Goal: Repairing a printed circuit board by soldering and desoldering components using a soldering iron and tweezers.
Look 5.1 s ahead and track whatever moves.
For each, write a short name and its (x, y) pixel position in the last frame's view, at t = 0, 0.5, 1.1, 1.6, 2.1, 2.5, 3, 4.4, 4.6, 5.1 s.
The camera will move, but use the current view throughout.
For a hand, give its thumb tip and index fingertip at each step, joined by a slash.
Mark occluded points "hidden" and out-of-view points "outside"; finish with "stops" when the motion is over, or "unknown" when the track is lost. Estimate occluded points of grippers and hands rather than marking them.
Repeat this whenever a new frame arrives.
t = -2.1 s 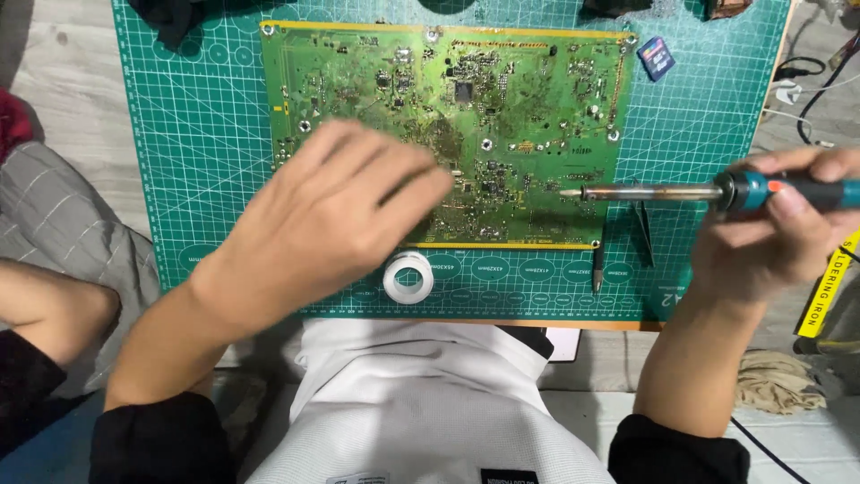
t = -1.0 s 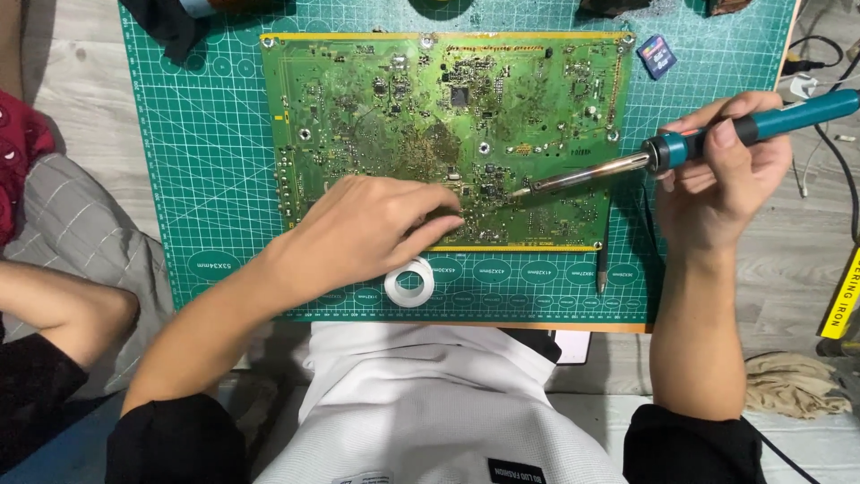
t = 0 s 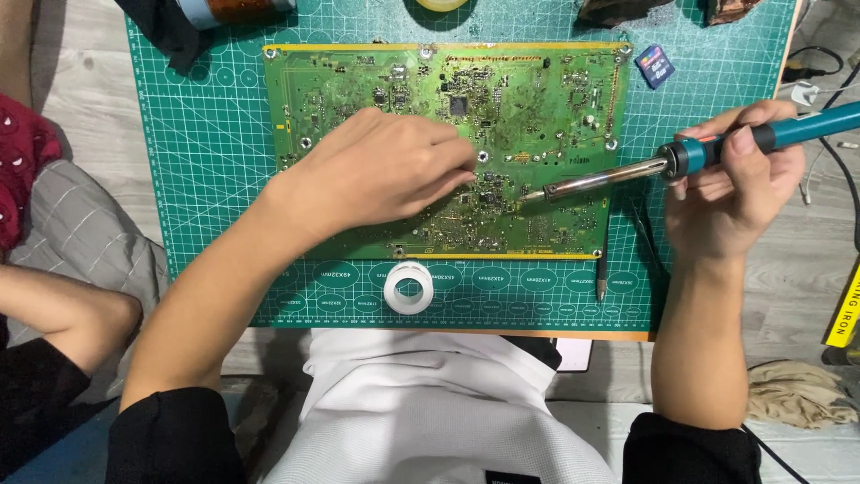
teal-handled soldering iron: (684, 157) (684, 157) (679, 157) (675, 157) (667, 158) (666, 144) (646, 135) (639, 141) (638, 142) (648, 139)
left hand: (466, 171)/(441, 168) (469, 149)/(442, 144) (475, 138)/(457, 132) (475, 134)/(460, 134) (483, 136)/(462, 130) (485, 134)/(460, 132) (481, 132)/(460, 135) (477, 131)/(458, 132) (476, 131)/(458, 132) (482, 135)/(458, 131)
right hand: (731, 133)/(740, 124) (732, 132)/(743, 123) (725, 131)/(736, 123) (720, 132)/(730, 126) (715, 134)/(726, 126) (713, 126)/(729, 124) (685, 117)/(710, 110) (679, 123)/(707, 116) (679, 123)/(705, 118) (690, 122)/(713, 119)

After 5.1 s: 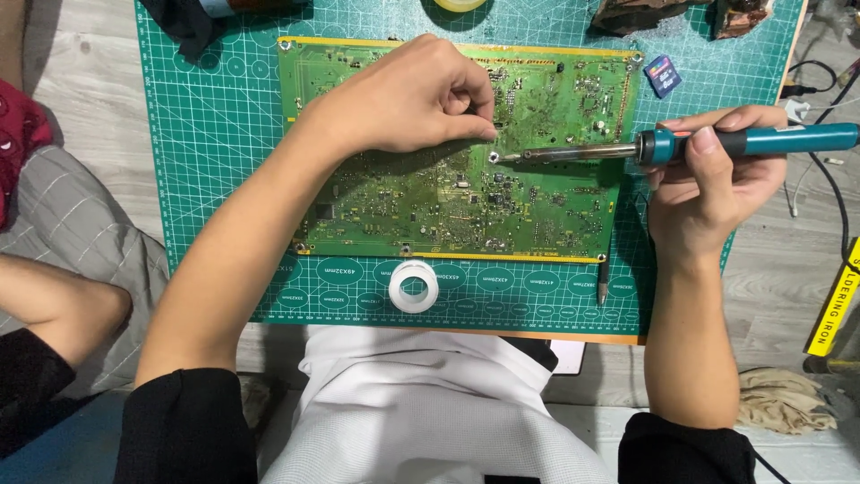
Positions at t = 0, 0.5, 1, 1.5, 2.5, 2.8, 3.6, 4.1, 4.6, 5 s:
teal-handled soldering iron: (657, 147) (656, 147) (651, 147) (644, 147) (641, 150) (639, 150) (642, 147) (636, 148) stops
right hand: (700, 132)/(722, 130) (698, 132)/(721, 131) (692, 131)/(717, 127) (685, 132)/(709, 128) (680, 133)/(706, 129) (678, 136)/(707, 132) (678, 133)/(705, 128) (673, 133)/(699, 129) (678, 133)/(704, 129) (671, 133)/(697, 129)

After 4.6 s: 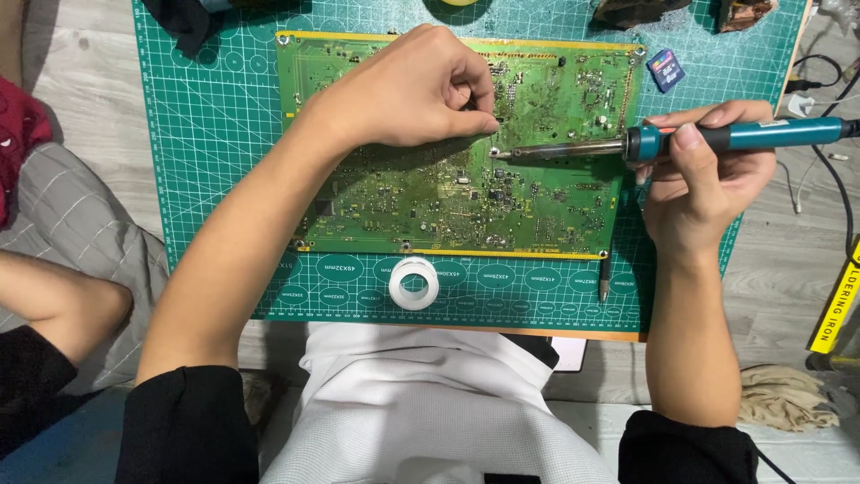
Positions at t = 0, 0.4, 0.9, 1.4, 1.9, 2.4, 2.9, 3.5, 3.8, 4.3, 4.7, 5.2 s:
right hand: (682, 128)/(708, 123) (675, 127)/(701, 124) (679, 128)/(704, 124) (684, 132)/(710, 127) (681, 134)/(709, 130) (681, 134)/(710, 130) (684, 136)/(711, 131) (687, 135)/(718, 125) (668, 136)/(713, 122) (669, 121)/(701, 126) (665, 121)/(704, 126) (679, 125)/(721, 131)

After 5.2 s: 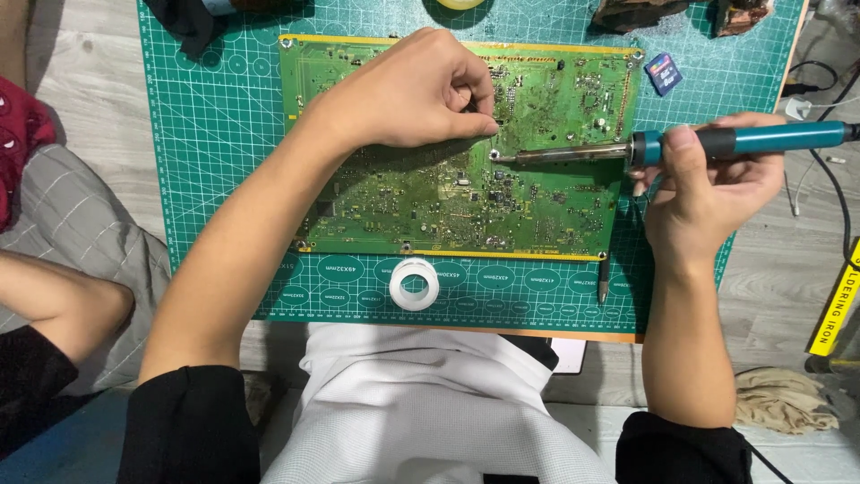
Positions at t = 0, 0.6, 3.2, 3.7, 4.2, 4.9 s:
teal-handled soldering iron: (648, 149) (688, 137) (701, 131) (706, 134) (695, 138) (705, 136)
white solder wire spool: (414, 284) (414, 284) (414, 284) (414, 284) (414, 284) (422, 353)
right hand: (678, 127)/(719, 133) (722, 123)/(756, 122) (736, 115)/(767, 121) (742, 118)/(772, 121) (731, 119)/(759, 124) (737, 123)/(762, 109)

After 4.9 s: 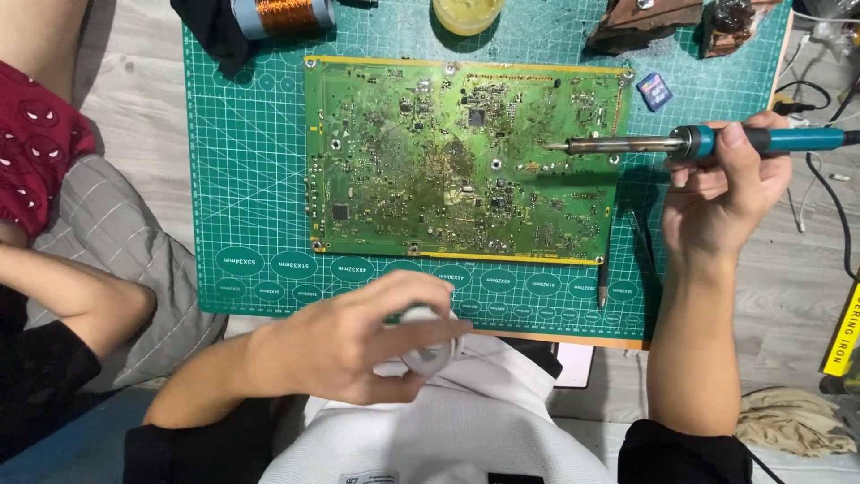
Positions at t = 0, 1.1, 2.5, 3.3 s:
teal-handled soldering iron: (696, 144) (686, 162) (851, 108) (836, 98)
white solder wire spool: (427, 340) (407, 214) (408, 204) (409, 207)
left hand: (433, 377)/(461, 330) (428, 243)/(418, 166) (418, 229)/(425, 171) (419, 233)/(425, 172)
right hand: (724, 131)/(748, 118) (720, 147)/(735, 145) outside outside

